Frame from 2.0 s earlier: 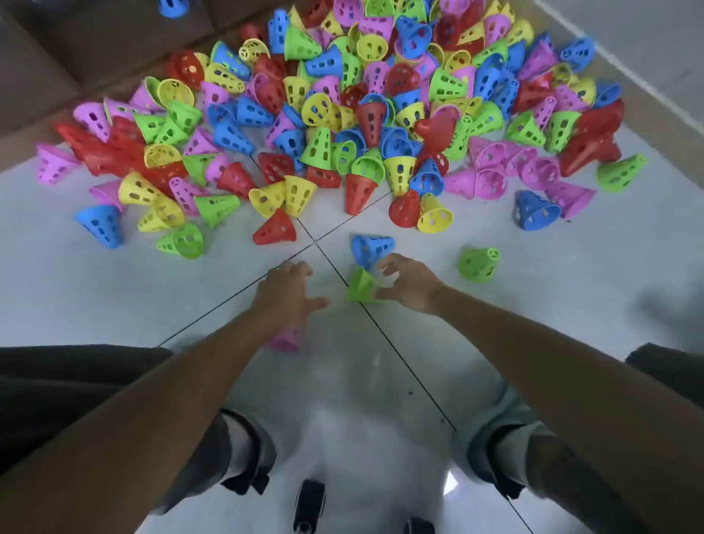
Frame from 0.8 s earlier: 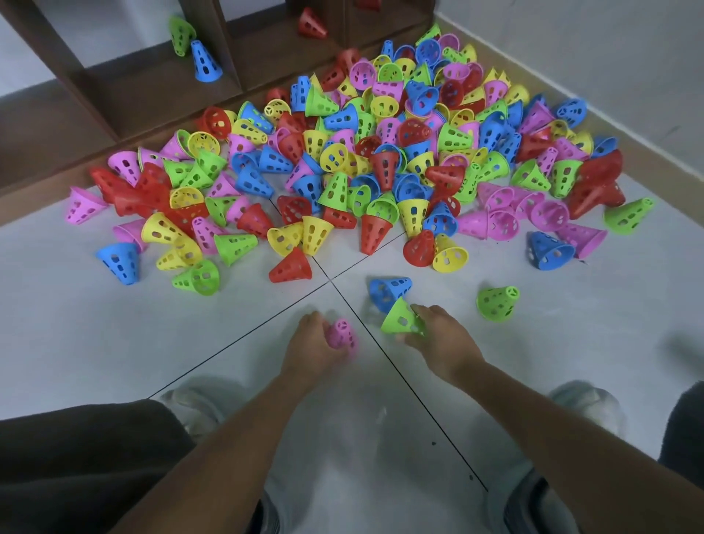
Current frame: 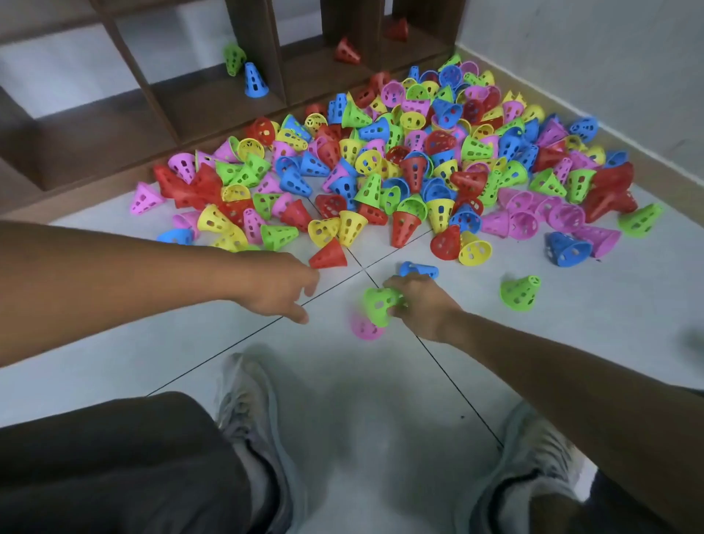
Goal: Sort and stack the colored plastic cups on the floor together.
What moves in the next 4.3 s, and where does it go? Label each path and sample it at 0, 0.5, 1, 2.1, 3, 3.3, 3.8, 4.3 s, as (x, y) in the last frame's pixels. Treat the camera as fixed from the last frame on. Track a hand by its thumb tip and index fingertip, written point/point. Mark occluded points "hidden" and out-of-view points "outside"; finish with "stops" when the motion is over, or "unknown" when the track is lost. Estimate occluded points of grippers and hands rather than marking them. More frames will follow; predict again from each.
green plastic cup: (381, 305) (359, 322) (367, 318) (367, 318) (367, 318) hidden hidden hidden
red plastic cup: (329, 255) (329, 255) (329, 255) (343, 270) (362, 306) (360, 315) (355, 319) (355, 319)
blue plastic cup: (418, 270) (418, 270) (418, 270) (410, 286) (409, 280) (391, 289) (361, 302) (358, 302)
left hand: (309, 319)/(309, 293) (291, 305)/(289, 290) (304, 274)/(302, 265) (338, 287)/(329, 264) (356, 316)/(353, 298) (358, 327)/(355, 305) (310, 296)/(307, 278) (262, 273)/(261, 247)
right hand: (392, 309)/(386, 289) (366, 320)/(360, 297) (395, 265)/(387, 246) (423, 297)/(418, 272) (407, 284)/(408, 268) (394, 293)/(397, 271) (366, 314)/(364, 292) (369, 307)/(359, 290)

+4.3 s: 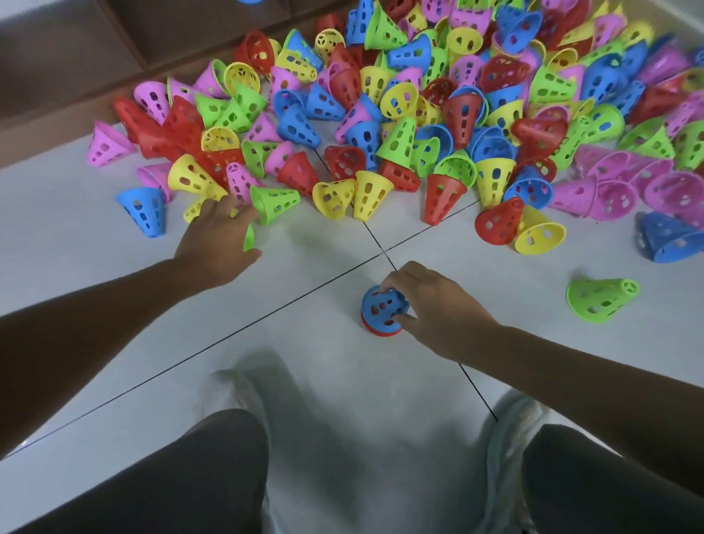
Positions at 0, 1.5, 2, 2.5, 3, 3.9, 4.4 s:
blue plastic cup: (383, 307) (416, 298) hidden hidden hidden hidden hidden
green plastic cup: (249, 237) (388, 275) (417, 293) (408, 308) hidden hidden hidden
red plastic cup: (499, 221) (485, 251) (477, 268) (433, 282) (411, 297) stops
yellow plastic cup: (333, 198) (333, 198) (333, 198) (333, 198) (333, 198) (339, 209) (373, 224)
yellow plastic cup: (538, 232) (538, 232) (538, 232) (538, 232) (538, 232) (521, 240) (512, 267)
left hand: (256, 253)/(254, 217) (394, 291)/(390, 253) (420, 306)/(421, 261) (388, 306)/(390, 266) (332, 232)/(332, 200) (339, 227)/(328, 199) (387, 236)/(362, 214)
right hand: (397, 312)/(384, 287) (503, 251)/(500, 229) (500, 267)/(501, 247) (463, 275)/(457, 251) (429, 284)/(420, 268) (502, 256)/(510, 247) (507, 262)/(531, 251)

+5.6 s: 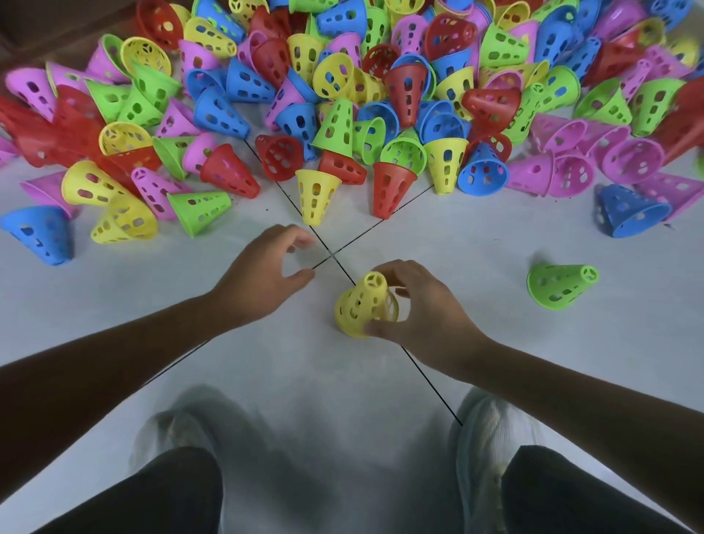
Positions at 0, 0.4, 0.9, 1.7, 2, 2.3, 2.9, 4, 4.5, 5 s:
yellow plastic cup: (316, 195) (316, 195) (316, 195) (298, 224) (331, 213) (359, 247) (364, 309) hidden hidden hidden
red plastic cup: (391, 188) (391, 188) (391, 188) (416, 207) (434, 203) (452, 209) (417, 226) (364, 344) stops
green plastic cup: (198, 210) (198, 210) (198, 210) (198, 210) (198, 210) (198, 210) (198, 210) hidden (204, 212) (235, 245)
green plastic cup: (560, 285) (560, 285) (560, 285) (560, 285) (560, 285) (560, 285) (560, 285) (560, 285) (541, 271) (521, 275)
left hand: (312, 274)/(313, 245) (313, 233)/(315, 184) (311, 225)/(317, 171) (290, 247)/(293, 206) (335, 249)/(326, 203) (362, 284)/(350, 243) (362, 329)/(359, 283) (242, 252)/(234, 213) (212, 249)/(200, 199) (248, 260)/(227, 240)
right hand: (364, 328)/(369, 279) (386, 328)/(369, 269) (410, 218)/(384, 163) (428, 236)/(426, 190) (443, 231)/(450, 194) (455, 237)/(469, 207) (402, 245)/(427, 222) (450, 285)/(450, 259) (535, 278)/(544, 252) (518, 278)/(533, 249)

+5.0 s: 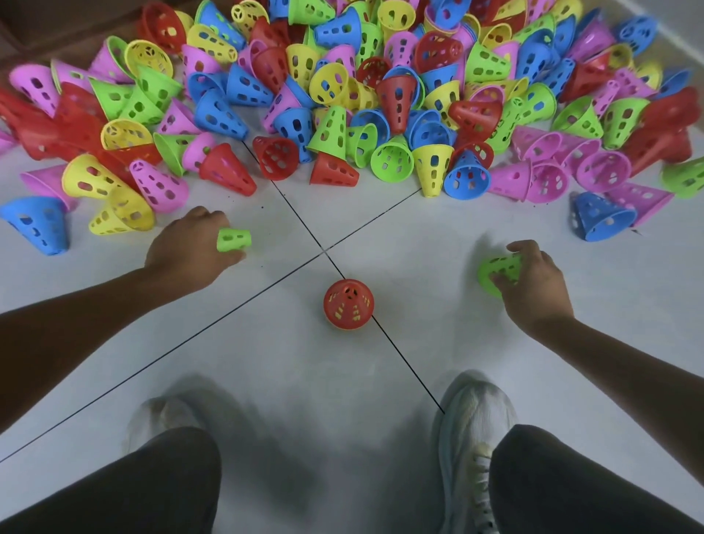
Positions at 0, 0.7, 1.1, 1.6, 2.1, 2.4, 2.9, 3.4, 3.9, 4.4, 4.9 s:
green plastic cup: (231, 239) (337, 254) (353, 297) (349, 317) hidden hidden hidden hidden hidden hidden hidden
green plastic cup: (500, 273) (492, 276) (453, 258) (367, 283) (344, 307) (303, 297) (197, 269) (169, 252) (110, 240) (80, 234) (80, 234)
blue plastic cup: (37, 224) (37, 224) (37, 224) (37, 224) (37, 224) (37, 224) (37, 224) (37, 224) (37, 224) (13, 230) (44, 245)
yellow plastic cup: (122, 214) (122, 214) (122, 214) (122, 214) (122, 214) (122, 214) (122, 214) (122, 214) (122, 214) (122, 214) (80, 205)
left hand: (243, 254)/(223, 235) (350, 245)/(348, 228) (366, 304)/(364, 274) (336, 319)/(329, 280) (220, 303)/(211, 285) (133, 293)/(128, 281) (42, 291)/(36, 283) outside outside outside/(6, 193) (5, 267)/(29, 232)
right hand: (498, 275)/(512, 249) (486, 276)/(502, 254) (446, 260)/(466, 234) (360, 291)/(374, 244) (336, 320)/(345, 288) (294, 297)/(315, 275) (197, 278)/(222, 241) (156, 254)/(193, 233) (109, 253)/(135, 221) (109, 238)/(106, 206) (37, 177)/(56, 163)

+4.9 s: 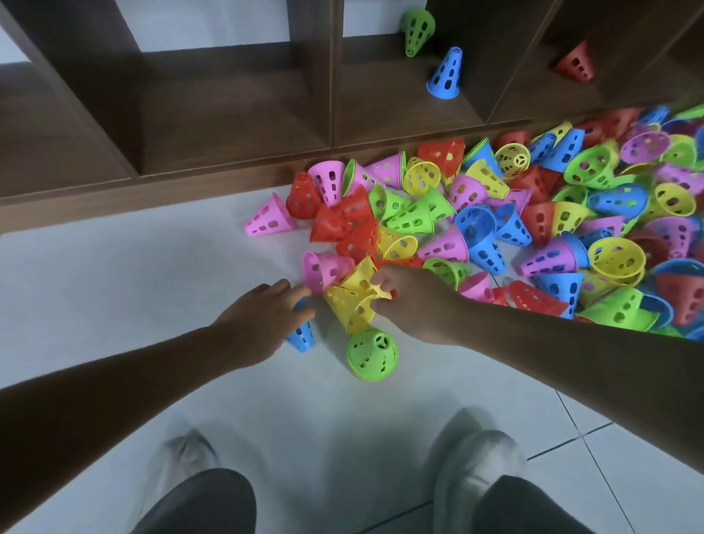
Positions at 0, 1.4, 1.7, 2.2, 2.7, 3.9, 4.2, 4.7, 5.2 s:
blue plastic cup: (300, 333) (372, 345) (373, 352) (357, 356) hidden hidden hidden hidden hidden
yellow plastic cup: (352, 308) (427, 275) (436, 289) (380, 335) (366, 350) (366, 350) (366, 350) hidden hidden
pink plastic cup: (326, 270) (326, 270) (326, 270) (326, 270) (317, 269) (304, 292) (330, 290) (368, 343) (359, 367)
yellow plastic cup: (362, 276) (362, 276) (362, 276) (362, 276) (362, 276) (368, 288) (406, 261) (435, 290) (379, 338)
left hand: (268, 347)/(298, 319) (391, 359)/(376, 322) (382, 370)/(381, 327) (319, 297)/(320, 254) (316, 290)/(314, 249) (316, 304)/(308, 293) (347, 316)/(333, 287) (380, 366)/(374, 319) (352, 371)/(354, 323)
right hand: (369, 299)/(371, 279) (436, 311)/(423, 297) (437, 325)/(428, 305) (374, 373)/(394, 326) (361, 382)/(380, 324) (380, 269)/(381, 270) (437, 253)/(432, 256) (459, 301)/(447, 297) (414, 334)/(402, 338)

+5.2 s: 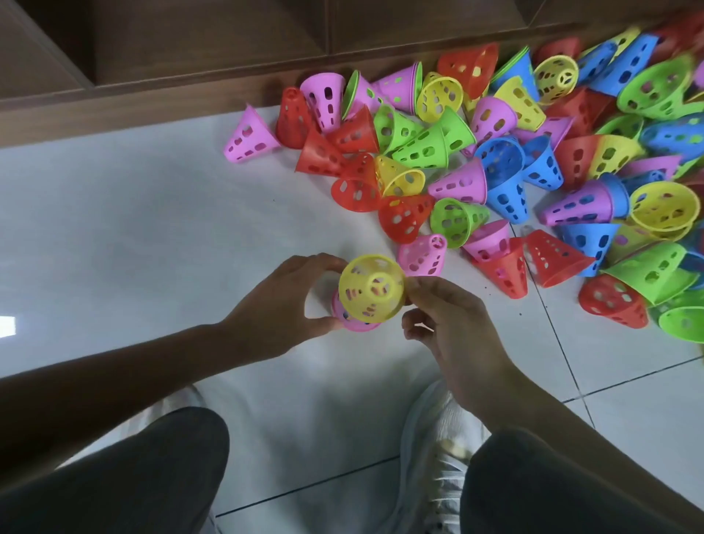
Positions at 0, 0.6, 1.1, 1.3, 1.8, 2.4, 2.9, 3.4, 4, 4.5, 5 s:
yellow plastic cup: (372, 288) (361, 303) (359, 303) (359, 303) (359, 303) (359, 303) hidden hidden hidden hidden hidden
pink plastic cup: (251, 137) (251, 137) (265, 147) (264, 175) (279, 230) (298, 267) (313, 263) (363, 299) stops
pink plastic cup: (422, 257) (422, 257) (422, 257) (422, 257) (421, 257) (410, 274) (364, 304) hidden hidden hidden hidden
red plastic cup: (355, 185) (355, 185) (355, 185) (355, 185) (355, 185) (355, 185) (355, 185) (355, 185) (355, 185) (353, 184) (337, 252)
left hand: (341, 323)/(345, 271) (275, 202)/(279, 162) (263, 184)/(269, 136) (277, 205)/(270, 168) (301, 259)/(286, 196) (329, 292)/(307, 241) (328, 295)/(305, 230) (360, 327)/(361, 273) (356, 275)/(353, 242) (345, 208)/(351, 167) (317, 238)/(311, 225)
right hand: (412, 287)/(397, 291) (396, 304)/(390, 311) (425, 262)/(443, 235) (421, 260)/(446, 223) (416, 266)/(435, 242) (415, 281)/(433, 255) (354, 313)/(366, 281) (414, 311)/(428, 261) (412, 233)/(422, 223) (418, 242)/(424, 245) (425, 271)/(433, 275)

